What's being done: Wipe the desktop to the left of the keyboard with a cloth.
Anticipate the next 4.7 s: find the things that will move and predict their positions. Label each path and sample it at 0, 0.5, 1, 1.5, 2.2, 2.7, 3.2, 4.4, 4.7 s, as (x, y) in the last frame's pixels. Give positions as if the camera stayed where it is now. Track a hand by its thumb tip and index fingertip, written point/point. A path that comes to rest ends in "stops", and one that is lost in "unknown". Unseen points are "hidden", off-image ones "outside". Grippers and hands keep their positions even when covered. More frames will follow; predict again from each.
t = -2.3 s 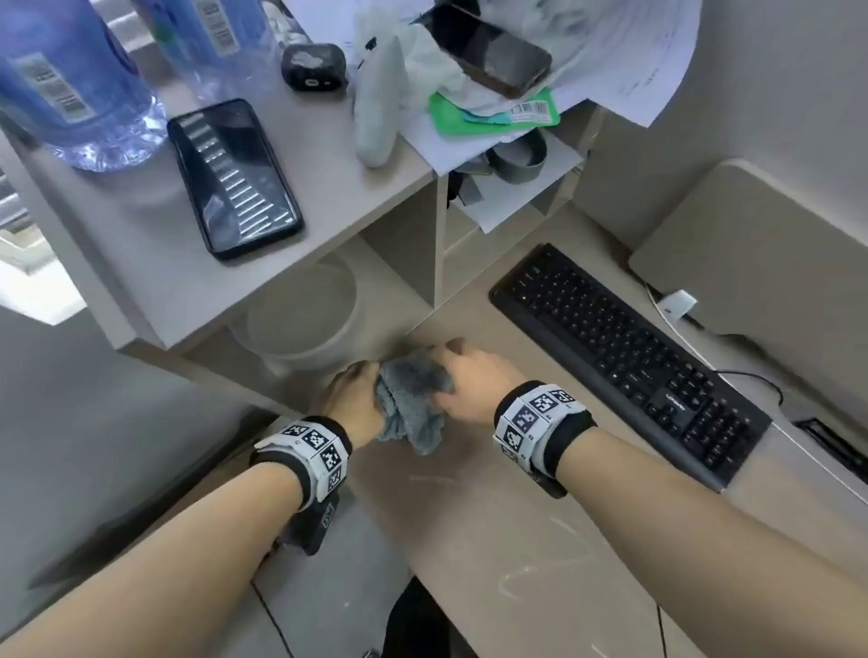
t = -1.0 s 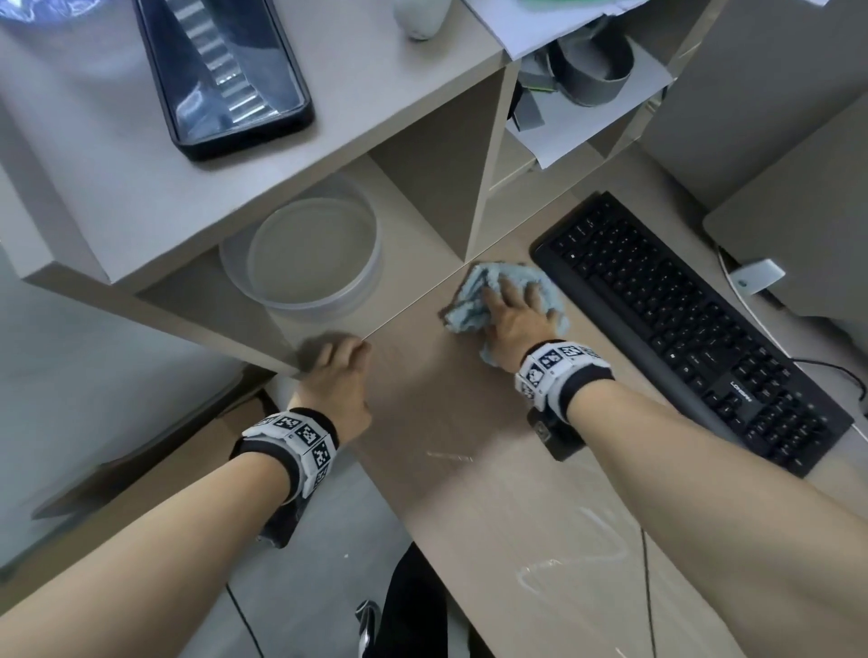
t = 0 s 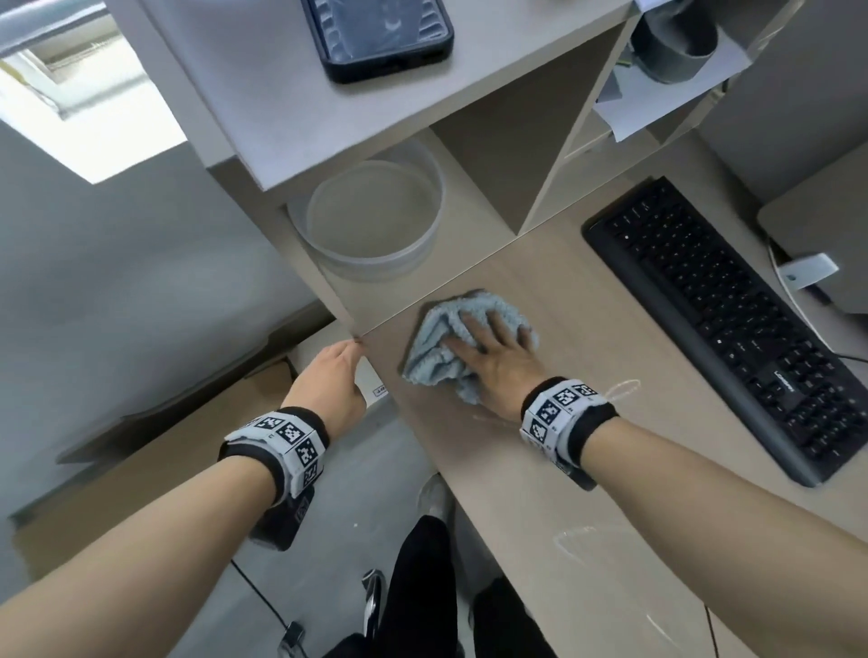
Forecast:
light blue cloth: (464, 339) (454, 373) (499, 406) (578, 393) (578, 349) (594, 356) (597, 400) (566, 514) (680, 476)
left hand: (342, 383)/(371, 345) (366, 383)/(367, 350) (409, 392)/(409, 361) (423, 402)/(417, 361) (421, 390)/(409, 356) (417, 395)/(416, 360) (414, 412)/(414, 364) (431, 497)/(435, 447) (429, 494)/(434, 452)
right hand: (466, 385)/(445, 334) (446, 418)/(422, 373) (500, 452)/(471, 402) (562, 438)/(555, 375) (551, 390)/(558, 333) (567, 395)/(572, 340) (586, 430)/(580, 379) (557, 552)/(544, 493) (644, 497)/(677, 452)

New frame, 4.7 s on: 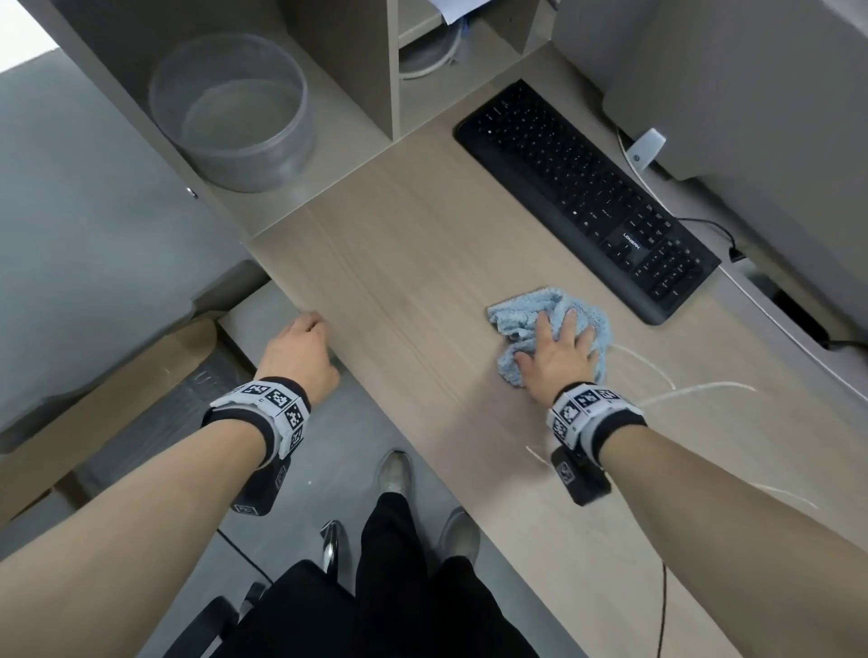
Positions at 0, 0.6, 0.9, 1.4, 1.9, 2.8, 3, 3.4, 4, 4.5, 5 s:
light blue cloth: (549, 330) (460, 326) (386, 338) (556, 365) (619, 349) (688, 421) (672, 408) (780, 399) (761, 402) (716, 454) (636, 450)
left hand: (320, 367)/(326, 336) (314, 366)/(326, 338) (334, 359)/(330, 347) (387, 343)/(377, 310) (479, 307)/(492, 273) (578, 325)/(602, 307) (583, 327)/(600, 310) (586, 329)/(595, 314) (591, 323)/(588, 322) (575, 319)/(582, 317) (559, 321)/(595, 311)
right hand: (521, 352)/(547, 312) (444, 361)/(445, 309) (369, 395)/(348, 341) (539, 396)/(544, 348) (591, 367)/(609, 327) (658, 423)/(692, 402) (642, 417)/(669, 389) (741, 398)/(772, 382) (726, 400)/(756, 381) (680, 453)/(715, 437) (599, 450)/(640, 426)

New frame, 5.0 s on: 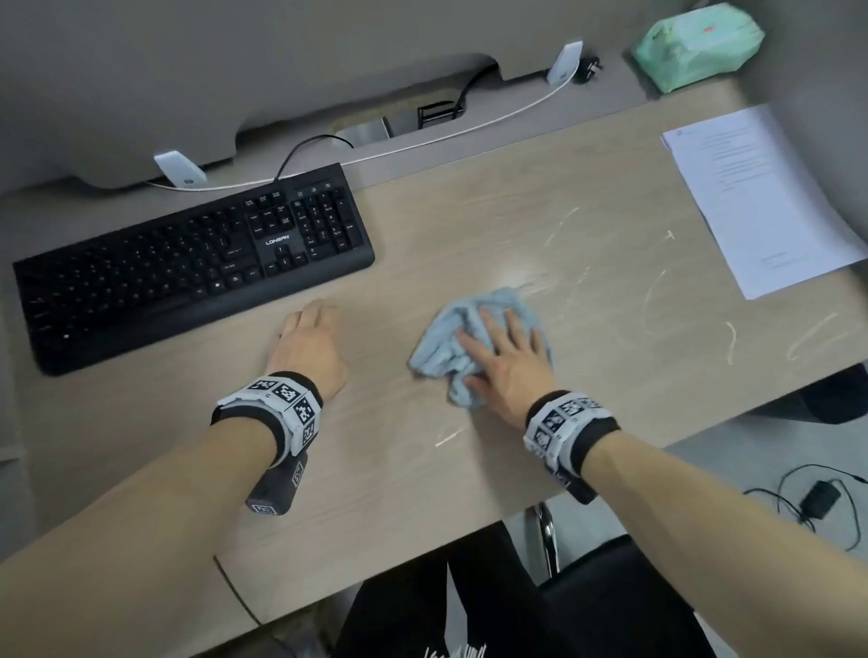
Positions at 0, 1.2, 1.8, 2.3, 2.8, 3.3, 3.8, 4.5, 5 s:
light blue cloth: (477, 341) (433, 444) (447, 487) (461, 482) (471, 472) (545, 400) (588, 293) (597, 232) (580, 241)
left hand: (327, 360)/(335, 313) (324, 414)/(344, 361) (303, 472)/(319, 438) (297, 483)/(321, 441) (316, 451)/(323, 425) (379, 396)/(395, 358) (443, 327)/(447, 293) (437, 292)/(438, 259) (431, 292)/(439, 258)
right hand: (465, 374)/(459, 325) (428, 480)/(412, 431) (426, 523)/(431, 472) (437, 515)/(452, 462) (453, 506)/(464, 453) (514, 419)/(533, 377) (562, 312)/(571, 275) (571, 252)/(587, 218) (560, 268)/(567, 230)

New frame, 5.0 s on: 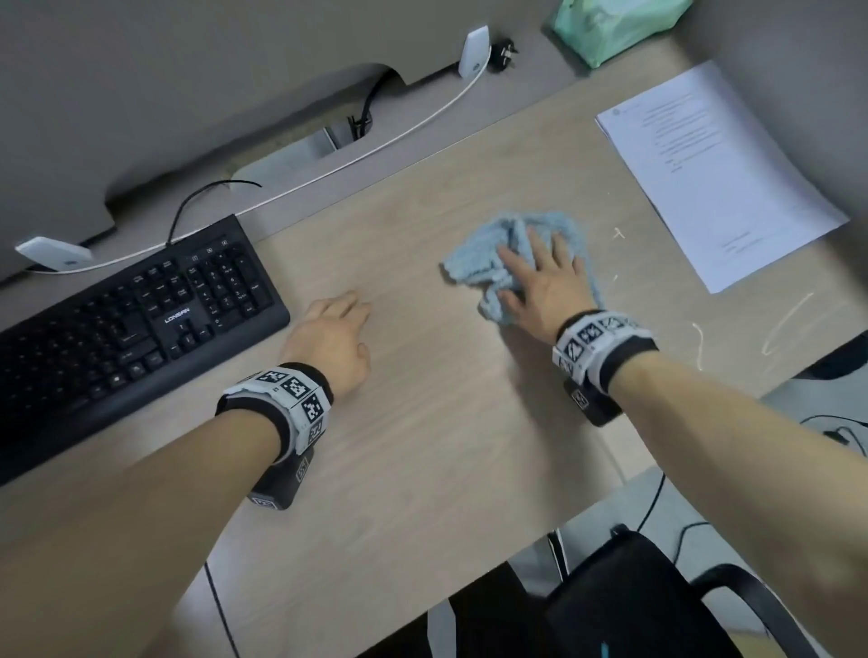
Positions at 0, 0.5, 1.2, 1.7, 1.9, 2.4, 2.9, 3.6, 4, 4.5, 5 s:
light blue cloth: (518, 258) (489, 293) (470, 271) (471, 261) (589, 283) (560, 233) (528, 223) (582, 220) (522, 256) (566, 379) (521, 433)
left hand: (358, 345)/(365, 302) (357, 345)/(365, 300) (354, 346)/(366, 301) (357, 338)/(366, 304) (377, 313)/(376, 287) (425, 288)/(428, 246) (421, 289)/(425, 243) (416, 291)/(425, 243) (415, 296)/(424, 249) (445, 316)/(451, 270) (432, 389)/(442, 356)
right hand: (500, 291)/(503, 246) (472, 327)/(474, 280) (462, 308)/(452, 263) (456, 294)/(455, 248) (560, 309)/(580, 266) (533, 266)/(546, 217) (506, 256)/(514, 206) (559, 248)/(570, 204) (504, 290)/(505, 243) (546, 413)/(550, 363) (498, 469)/(500, 416)

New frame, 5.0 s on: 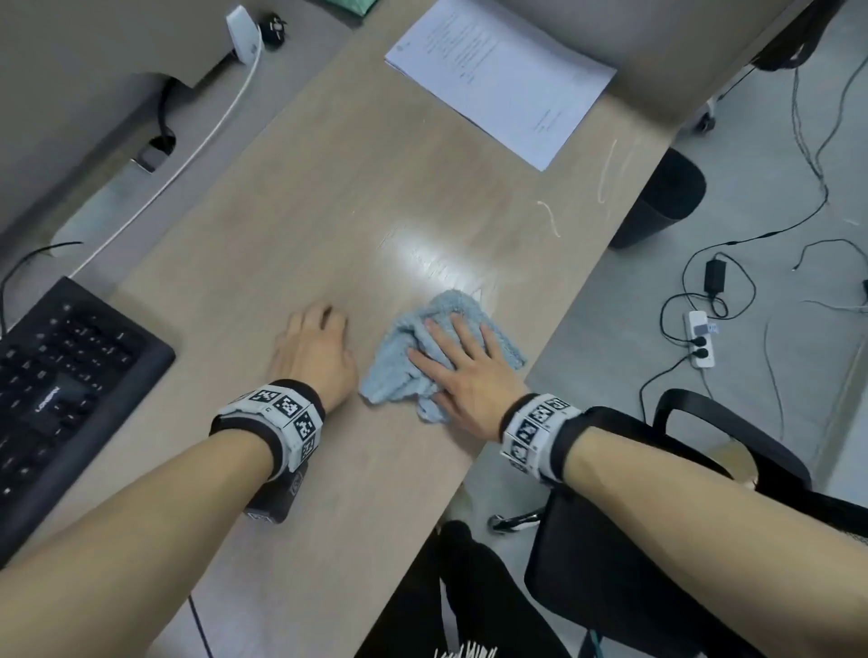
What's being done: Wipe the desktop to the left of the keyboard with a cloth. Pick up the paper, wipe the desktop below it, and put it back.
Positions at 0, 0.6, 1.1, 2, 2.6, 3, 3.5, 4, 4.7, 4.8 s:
light blue cloth: (437, 353) (448, 422) (507, 334) (529, 251) (607, 175) (603, 164) (604, 156) (580, 195) stops
left hand: (342, 352)/(341, 320) (355, 385)/(350, 346) (352, 375)/(348, 351) (429, 243)/(422, 206) (443, 229)/(433, 210) (445, 226)/(434, 209) (444, 225)/(435, 207) (451, 192)/(444, 192) (495, 126)/(502, 131) (493, 115)/(497, 133)
right hand: (431, 393)/(415, 349) (454, 461)/(436, 413) (498, 364)/(494, 316) (520, 290)/(500, 253) (601, 211)/(592, 177) (587, 209)/(586, 164) (588, 201)/(592, 165) (590, 134)/(605, 122) (594, 79)/(601, 76) (593, 72)/(589, 74)

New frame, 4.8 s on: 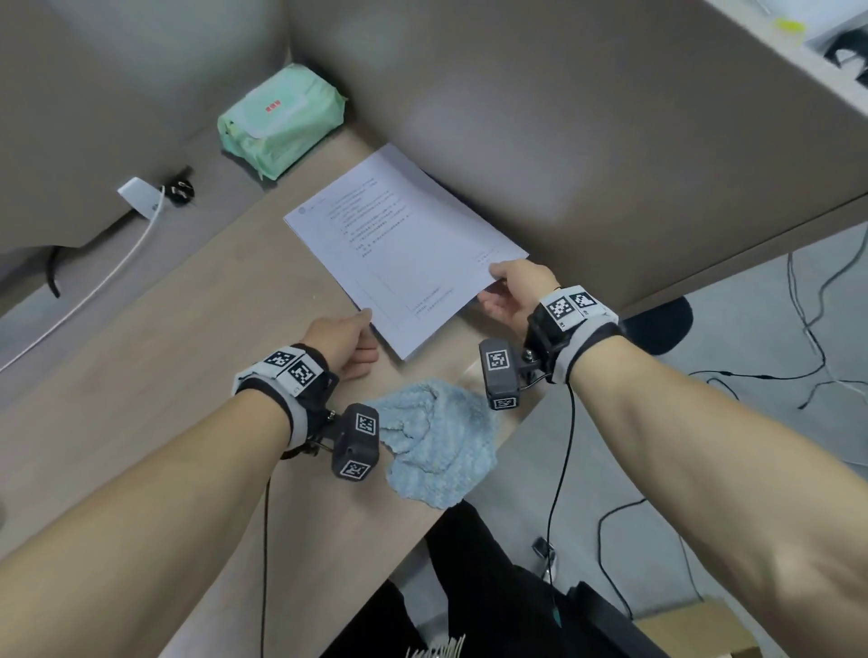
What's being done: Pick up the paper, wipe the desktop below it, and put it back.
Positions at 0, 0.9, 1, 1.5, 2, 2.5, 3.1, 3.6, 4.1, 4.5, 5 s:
light blue cloth: (437, 440) (437, 440) (437, 440) (437, 440) (421, 431) (381, 321) (408, 316) (389, 327) (493, 279) (345, 268) (348, 217)
white printed paper: (403, 248) (134, 415) (117, 434) (129, 443) (96, 423) stops
left hand: (374, 312)/(373, 334) (94, 481)/(96, 469) (80, 500)/(87, 489) (63, 491)/(47, 516) (236, 404)/(227, 373) (259, 332)/(241, 309) (273, 336)/(256, 303) (274, 338)/(256, 299) (272, 339)/(256, 300) (267, 347)/(251, 295) (248, 352)/(253, 298)
right hand: (491, 278)/(490, 276) (242, 445)/(245, 442) (219, 464)/(224, 465) (335, 424)/(351, 415) (406, 432)/(433, 394) (376, 366)/(379, 325) (402, 365)/(396, 319) (392, 370)/(384, 322) (481, 308)/(497, 277) (350, 314)/(334, 282) (350, 260)/(339, 227)

